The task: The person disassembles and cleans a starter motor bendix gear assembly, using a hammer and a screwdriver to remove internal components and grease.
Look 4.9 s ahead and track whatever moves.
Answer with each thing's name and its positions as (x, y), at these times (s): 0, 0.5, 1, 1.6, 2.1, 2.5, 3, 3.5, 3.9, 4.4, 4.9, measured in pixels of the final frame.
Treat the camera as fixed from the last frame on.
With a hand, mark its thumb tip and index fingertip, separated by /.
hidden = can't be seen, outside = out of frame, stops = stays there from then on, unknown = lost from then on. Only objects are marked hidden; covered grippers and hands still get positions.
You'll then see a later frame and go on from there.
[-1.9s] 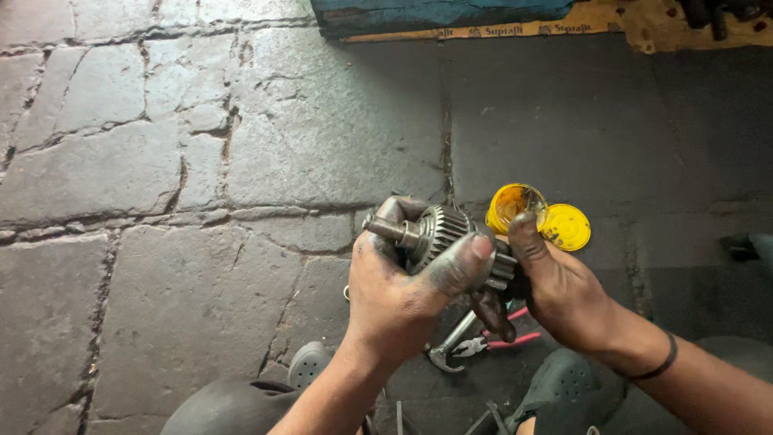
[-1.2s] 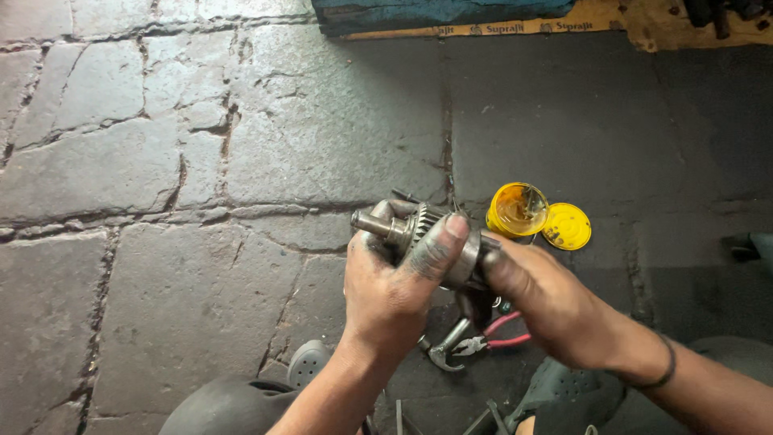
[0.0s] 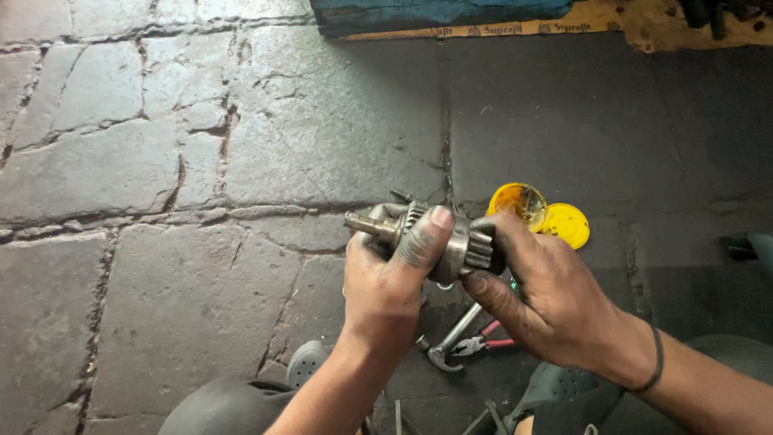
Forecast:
steel bendix gear assembly: (432, 242) (439, 245) (449, 246) (433, 245) (438, 244) (437, 246) (477, 274) (461, 262) (442, 256) (419, 243) (427, 239)
left hand: (437, 217)/(439, 237) (461, 231)/(444, 226) (478, 241)/(449, 232) (434, 217)/(439, 235) (440, 216)/(440, 233) (437, 217)/(437, 233) (511, 265)/(493, 248) (462, 232)/(470, 243) (415, 208)/(466, 254) (390, 201)/(437, 245) (406, 202)/(432, 224)
right hand: (469, 281)/(469, 257) (508, 233)/(474, 294) (505, 221)/(481, 286) (477, 276)/(474, 257) (466, 293)/(476, 245) (506, 223)/(462, 297) (539, 183)/(480, 204) (560, 174)/(498, 198) (507, 208)/(470, 193) (461, 272)/(466, 222) (459, 251)/(457, 222)

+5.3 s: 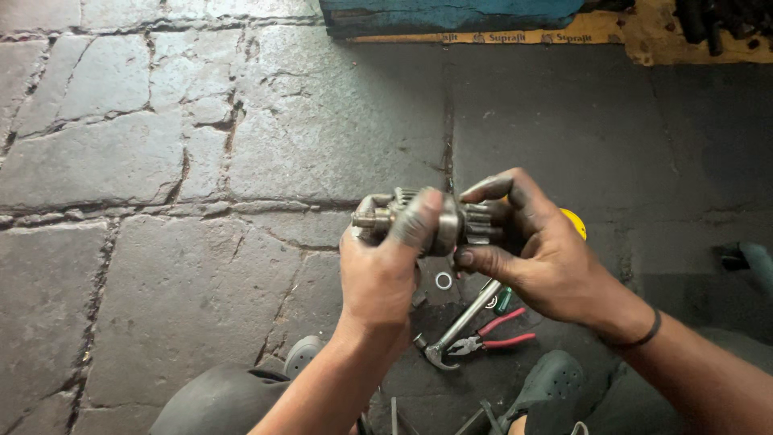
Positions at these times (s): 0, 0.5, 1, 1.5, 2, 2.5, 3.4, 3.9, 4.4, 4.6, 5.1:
steel bendix gear assembly: (430, 222) (440, 227) (417, 223) (364, 249) (332, 254) (349, 241) (392, 223) (388, 244) (403, 241) (406, 242) (383, 231)
steel ball bearing: (490, 302) (490, 302) (490, 302) (490, 302) (490, 302) (490, 302) (490, 302) (490, 302) (490, 302) (487, 295) (479, 280)
left hand: (427, 198)/(426, 208) (493, 241)/(445, 206) (426, 207)/(428, 203) (352, 208)/(360, 215) (323, 210)/(328, 219) (342, 196)/(345, 212) (396, 172)/(391, 188) (384, 198)/(388, 211) (408, 195)/(409, 211) (408, 194)/(411, 211) (338, 178)/(390, 204)
right hand: (466, 257)/(470, 207) (505, 216)/(459, 213) (447, 256)/(424, 245) (471, 222)/(456, 212) (469, 195)/(459, 188) (453, 231)/(450, 219) (440, 292)/(434, 265) (457, 313)/(452, 306) (457, 344)/(454, 328) (478, 285)/(483, 271) (472, 302)/(485, 280)

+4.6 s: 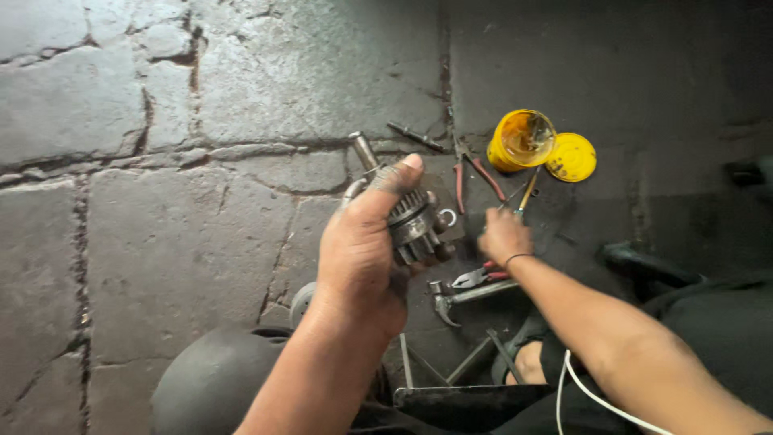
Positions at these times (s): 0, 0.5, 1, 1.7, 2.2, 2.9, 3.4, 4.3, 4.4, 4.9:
steel bendix gear assembly: (406, 217) (376, 206) (372, 205) (369, 208) (362, 214) (397, 228) (410, 231) (441, 214) (440, 212) (427, 220)
steel ball bearing: (496, 244) (489, 234) (483, 224) hidden hidden hidden hidden hidden hidden hidden
large dark flat washer: hidden hidden hidden hidden (473, 188) (506, 182) (494, 240) (513, 165) (511, 169) (519, 218)
left hand: (404, 158)/(409, 179) (315, 144)/(383, 172) (302, 140)/(372, 162) (301, 147)/(372, 171) (287, 154)/(360, 172) (317, 148)/(404, 180) (337, 148)/(425, 194) (430, 170)/(459, 192) (412, 165)/(458, 194) (372, 159)/(454, 180)
right hand: (485, 236)/(491, 221) (479, 252)/(493, 229) (477, 213)/(479, 213) (460, 221)/(471, 219) (455, 189)/(461, 188) (532, 164)/(515, 172) (528, 265)/(538, 239) (550, 165)/(536, 130) (543, 169)/(530, 133) (538, 241)/(545, 213)

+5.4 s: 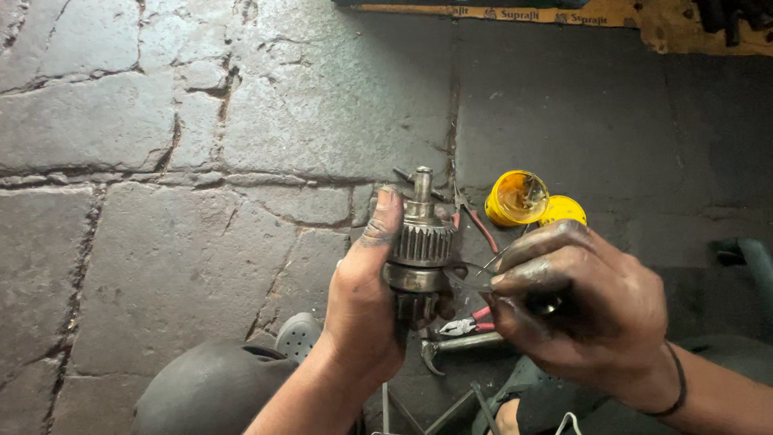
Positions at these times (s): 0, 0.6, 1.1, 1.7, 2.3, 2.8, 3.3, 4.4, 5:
steel bendix gear assembly: (420, 254) (427, 256) (427, 261) (448, 287) (444, 295) (449, 295) stops
steel ball bearing: (547, 303) hidden hidden (571, 284) (561, 294) (553, 302) (535, 285) (531, 283) (529, 276)
large dark flat washer: (469, 275) (460, 272) (464, 285) (476, 249) (458, 277) stops
left hand: (382, 196)/(451, 219) (394, 203)/(450, 218) (392, 201)/(450, 215) (407, 216)/(470, 254) (420, 226)/(474, 258) (424, 230)/(473, 257) (432, 233)/(476, 251) (439, 237)/(475, 248) (441, 232)/(463, 259)
right hand: (485, 303)/(505, 279) (488, 285)/(495, 260) (489, 299)/(500, 278) (507, 271)/(526, 249) (487, 299)/(486, 289) (499, 295)/(513, 267) (493, 316)/(484, 224) (488, 323)/(467, 249) (500, 310)/(471, 240)

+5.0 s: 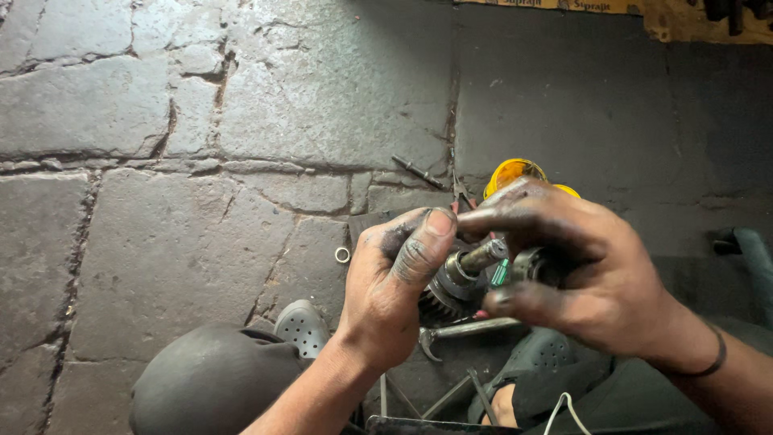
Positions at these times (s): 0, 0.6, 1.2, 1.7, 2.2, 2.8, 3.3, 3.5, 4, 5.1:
steel bendix gear assembly: (452, 285) (433, 265) (433, 263) (431, 262) (446, 277) (445, 270) (454, 238) (455, 236) (424, 245) (393, 223)
green-handled screwdriver with yellow shaft: (504, 266) (504, 266) (504, 266) (504, 266) (504, 266) (504, 266) (504, 266) (504, 266) (504, 266) (455, 217)
steel ball bearing: (531, 266) (517, 189) (507, 203) (504, 202) (524, 264) (551, 209) hidden hidden hidden hidden
large dark flat washer: (460, 271) (437, 248) (436, 247) (434, 246) (459, 261) (485, 207) hidden hidden hidden hidden
left hand: (443, 221)/(464, 249) (396, 192)/(428, 246) (393, 193)/(432, 247) (391, 194)/(425, 255) (425, 197)/(446, 224) (424, 210)/(454, 231) (451, 234)/(452, 224) (463, 239)/(457, 220) (403, 188)/(441, 210) (356, 163)/(398, 188)
right hand: (502, 299)/(473, 230) (541, 222)/(502, 163) (544, 166)/(474, 183) (549, 174)/(481, 192) (478, 302)/(451, 245) (498, 212)/(489, 203) (448, 227)/(451, 228) (435, 257)/(440, 254) (447, 253)/(456, 250) (460, 212)/(452, 223)

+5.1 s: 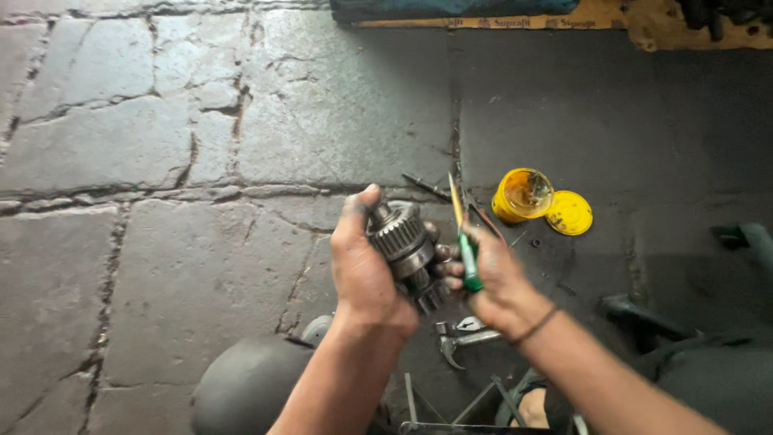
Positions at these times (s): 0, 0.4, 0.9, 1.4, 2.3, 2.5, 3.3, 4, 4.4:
steel bendix gear assembly: (403, 243) (382, 242) (392, 242) (386, 240) (389, 247) (385, 248) (374, 248) (416, 260) (467, 298)
green-handled screwdriver with yellow shaft: (463, 234) (602, 304) (617, 345) (614, 325) (582, 350) (579, 357) (544, 345) (506, 306) hidden
left hand: (366, 189)/(406, 210) (340, 183)/(385, 202) (355, 182)/(385, 200) (350, 182)/(384, 198) (358, 184)/(390, 206) (353, 185)/(387, 207) (316, 178)/(388, 204) (382, 210)/(423, 216) (448, 261)/(490, 266)
right hand: (464, 228)/(457, 239) (623, 318)/(596, 275) (636, 333)/(592, 292) (643, 301)/(604, 272) (605, 317)/(569, 293) (602, 323)/(556, 294) (572, 331)/(536, 299) (495, 297)/(510, 291) (503, 225)/(482, 222)

